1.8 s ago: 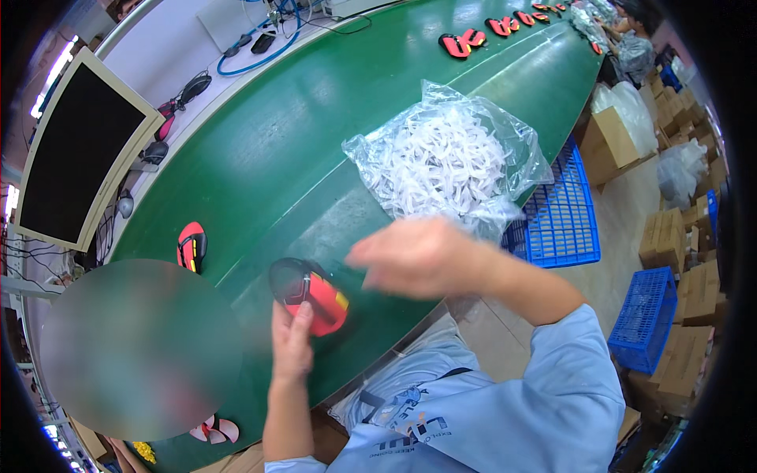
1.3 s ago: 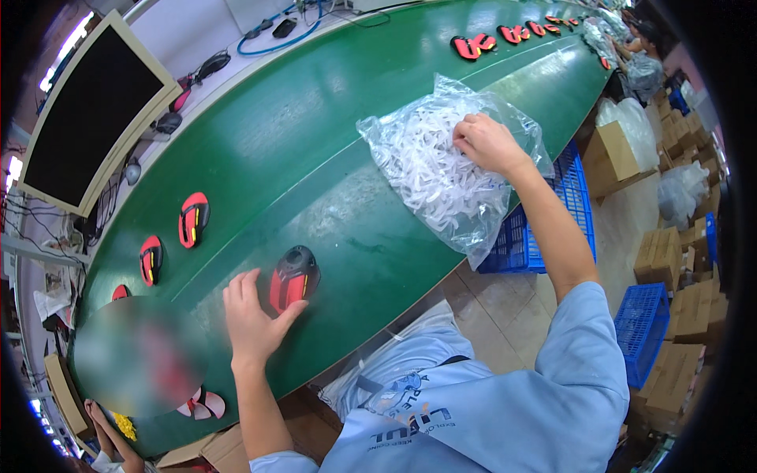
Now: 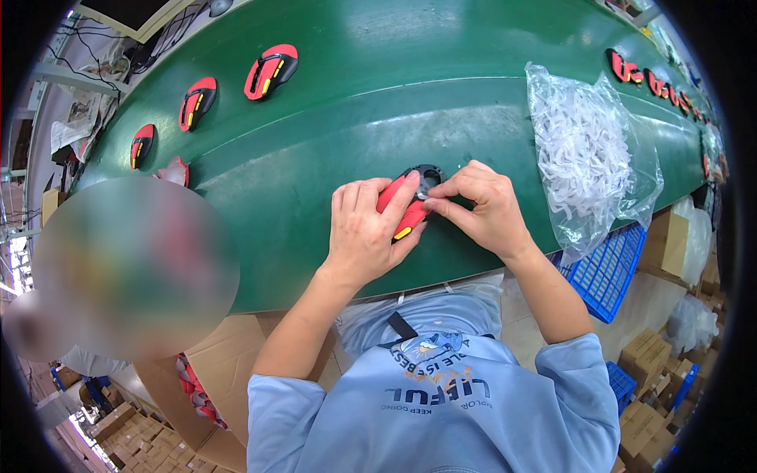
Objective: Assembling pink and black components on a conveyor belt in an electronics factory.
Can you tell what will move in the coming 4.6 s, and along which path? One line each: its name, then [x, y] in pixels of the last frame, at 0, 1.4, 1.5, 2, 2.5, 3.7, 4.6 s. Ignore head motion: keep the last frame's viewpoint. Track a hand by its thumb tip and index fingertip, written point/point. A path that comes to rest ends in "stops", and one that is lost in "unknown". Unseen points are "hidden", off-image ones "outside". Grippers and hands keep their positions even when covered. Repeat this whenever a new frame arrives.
pink and black mouse shell: [408, 201] [391, 221] [391, 221] [391, 221] [391, 214] stops
curved pink mouse cover: hidden hidden hidden [428, 180] [419, 211] [412, 181] [410, 201]
left hand: [414, 223]/[414, 172] [323, 208]/[277, 168] [237, 211]/[204, 202] [416, 223]/[400, 193] [394, 238]/[391, 183] [398, 232]/[387, 182] [408, 235]/[391, 179]
right hand: [430, 204]/[435, 194] [478, 219]/[472, 166] [494, 212]/[491, 165] [441, 179]/[420, 128] [429, 213]/[415, 180] [430, 159]/[410, 143] [432, 217]/[424, 176]

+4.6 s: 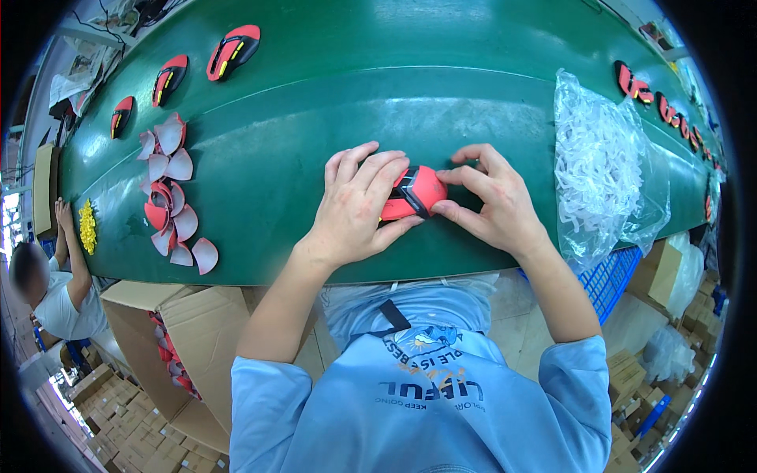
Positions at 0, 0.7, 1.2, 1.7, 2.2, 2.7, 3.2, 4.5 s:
pink and black mouse shell: [400, 194] [399, 195] [398, 182] [399, 178] [345, 48] [333, 21] stops
pink and black mouse shell: [625, 78] [625, 78] [625, 78] [625, 78] [625, 78] [625, 67] [404, 174] [423, 193]
curved pink mouse cover: [431, 189] [427, 192] [405, 125] [383, 71] [364, 32] [353, 8] stops
left hand: [412, 222]/[404, 161] [406, 220]/[407, 161] [398, 225]/[419, 194] [399, 217]/[419, 191] [371, 106]/[351, 55] [418, 126]/[399, 79] [393, 154]/[392, 128] [420, 214]/[425, 157]
right hand: [440, 207]/[439, 163] [431, 217]/[420, 169] [378, 192]/[379, 137] [385, 166]/[381, 132] [573, 61]/[579, 53] [607, 71]/[623, 64] [585, 169]/[588, 155] [453, 188]/[452, 176]

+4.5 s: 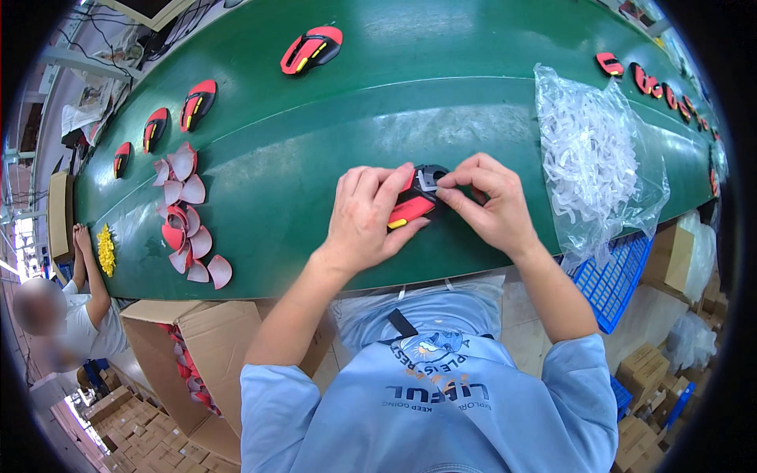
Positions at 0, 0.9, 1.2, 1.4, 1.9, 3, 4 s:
pink and black mouse shell: [412, 199] [400, 204] [400, 204] [400, 204] [396, 203] [396, 205] hidden
curved pink mouse cover: hidden [188, 198] [193, 189] [252, 167] [418, 190] [420, 201] hidden
small translucent white plastic insert: [427, 183] [412, 187] [412, 187] [412, 187] hidden hidden hidden
left hand: [417, 221]/[415, 166] [384, 200]/[363, 155] [209, 186]/[191, 190] [256, 174]/[255, 176] [400, 227]/[392, 172] [395, 227]/[395, 171] [390, 240]/[408, 204]
right hand: [444, 192]/[442, 181] [471, 224]/[464, 177] [497, 196]/[491, 166] [463, 197]/[452, 166] [432, 184]/[417, 164] [420, 225]/[409, 179] [331, 216]/[323, 182]

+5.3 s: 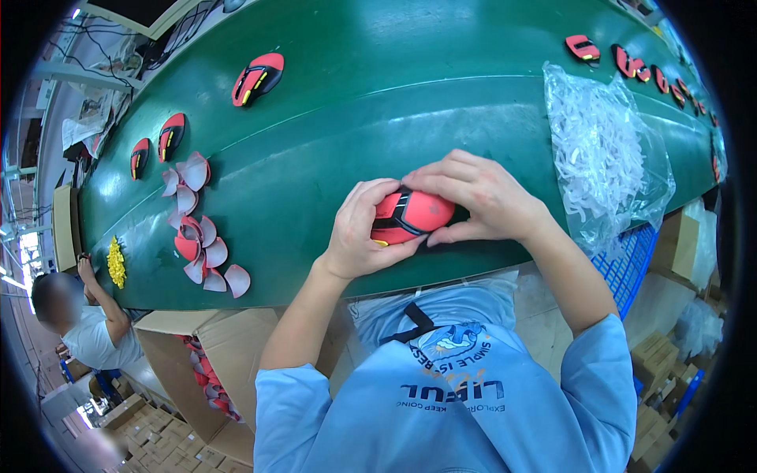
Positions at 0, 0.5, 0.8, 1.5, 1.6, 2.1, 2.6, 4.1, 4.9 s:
pink and black mouse shell: [405, 214] [327, 142] [318, 71] [293, 73] stops
pink and black mouse shell: [582, 48] [582, 48] [582, 48] [481, 188] [456, 190] [430, 192] [451, 199] [402, 228] [411, 203]
curved pink mouse cover: [429, 210] [341, 128] [326, 57] [304, 55] stops
curved pink mouse cover: hidden hidden hidden hidden hidden hidden hidden [411, 195] [447, 206]
small translucent white plastic insert: hidden hidden hidden hidden hidden [594, 131] [451, 187] hidden hidden
left hand: [417, 234]/[399, 183] [371, 147]/[343, 112] [378, 96]/[345, 52] [430, 209]/[428, 142] [414, 216]/[412, 156] [404, 206]/[394, 155] [454, 213]/[441, 159] [389, 201]/[402, 196] [397, 228]/[406, 178]
right hand: [431, 232]/[410, 179] [474, 165]/[477, 139] [573, 58]/[566, 32] [471, 192]/[476, 156] [518, 161]/[522, 137] [597, 129]/[597, 123] [474, 190]/[472, 183] [433, 207]/[417, 180] [436, 194]/[442, 192]

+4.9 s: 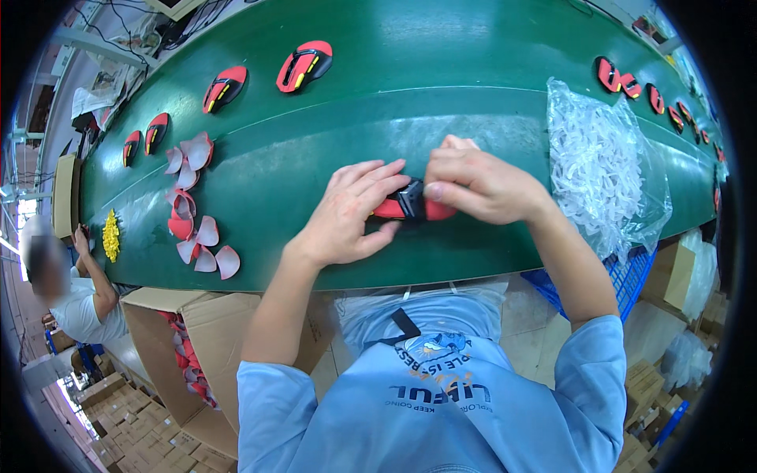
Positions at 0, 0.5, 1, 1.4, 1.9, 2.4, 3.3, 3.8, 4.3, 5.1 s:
pink and black mouse shell: [405, 201] [399, 201] [394, 201] [398, 200] [406, 208] [382, 140] [338, 36] stops
pink and black mouse shell: [608, 74] [608, 74] [608, 74] [608, 74] [608, 74] [591, 63] [553, 42] [387, 191] [408, 191] [404, 198]
curved pink mouse cover: [440, 207] [428, 205] [423, 199] [427, 197] [423, 205] [398, 132] [350, 21] stops
left hand: [389, 226]/[403, 177] [406, 221]/[394, 168] [399, 221]/[391, 166] [400, 222]/[395, 167] [396, 226]/[416, 193] [381, 228]/[392, 194] [451, 252]/[450, 202] [397, 183]/[389, 157] [418, 214]/[395, 149] [407, 226]/[413, 191]
right hand: [431, 193]/[437, 193] [422, 216]/[413, 181] [415, 227]/[405, 178] [417, 223]/[414, 175] [419, 207]/[423, 160] [317, 195]/[338, 165] [556, 55]/[559, 35] [581, 159]/[581, 152] [631, 158]/[630, 153] [432, 202]/[423, 182]

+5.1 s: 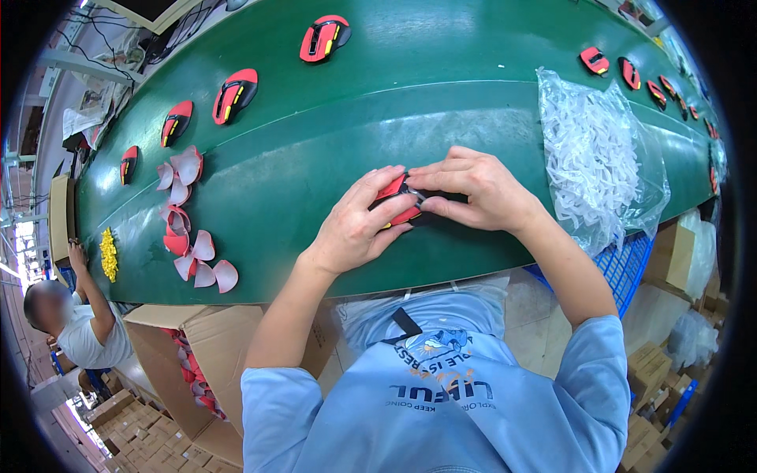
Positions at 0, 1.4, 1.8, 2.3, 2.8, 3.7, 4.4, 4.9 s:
pink and black mouse shell: [400, 199] [408, 216] [410, 197] [383, 201] [401, 205] stops
curved pink mouse cover: [225, 277] [225, 277] [225, 277] [378, 228] [426, 193] [443, 205] [433, 174] [423, 191]
small translucent white plastic insert: [415, 194] hidden [430, 187] hidden hidden [412, 188] hidden hidden
left hand: [405, 227]/[408, 191] [406, 228]/[413, 184] [373, 235]/[348, 194] [357, 243]/[357, 224] [411, 226]/[401, 177] [403, 221]/[401, 171] [422, 212]/[404, 167] [409, 221]/[398, 167]
right hand: [429, 202]/[418, 182] [430, 216]/[422, 193] [441, 200]/[433, 157] [417, 211]/[396, 180] [431, 185]/[422, 169] [459, 189]/[439, 174] [456, 184]/[445, 152] [429, 212]/[417, 170]

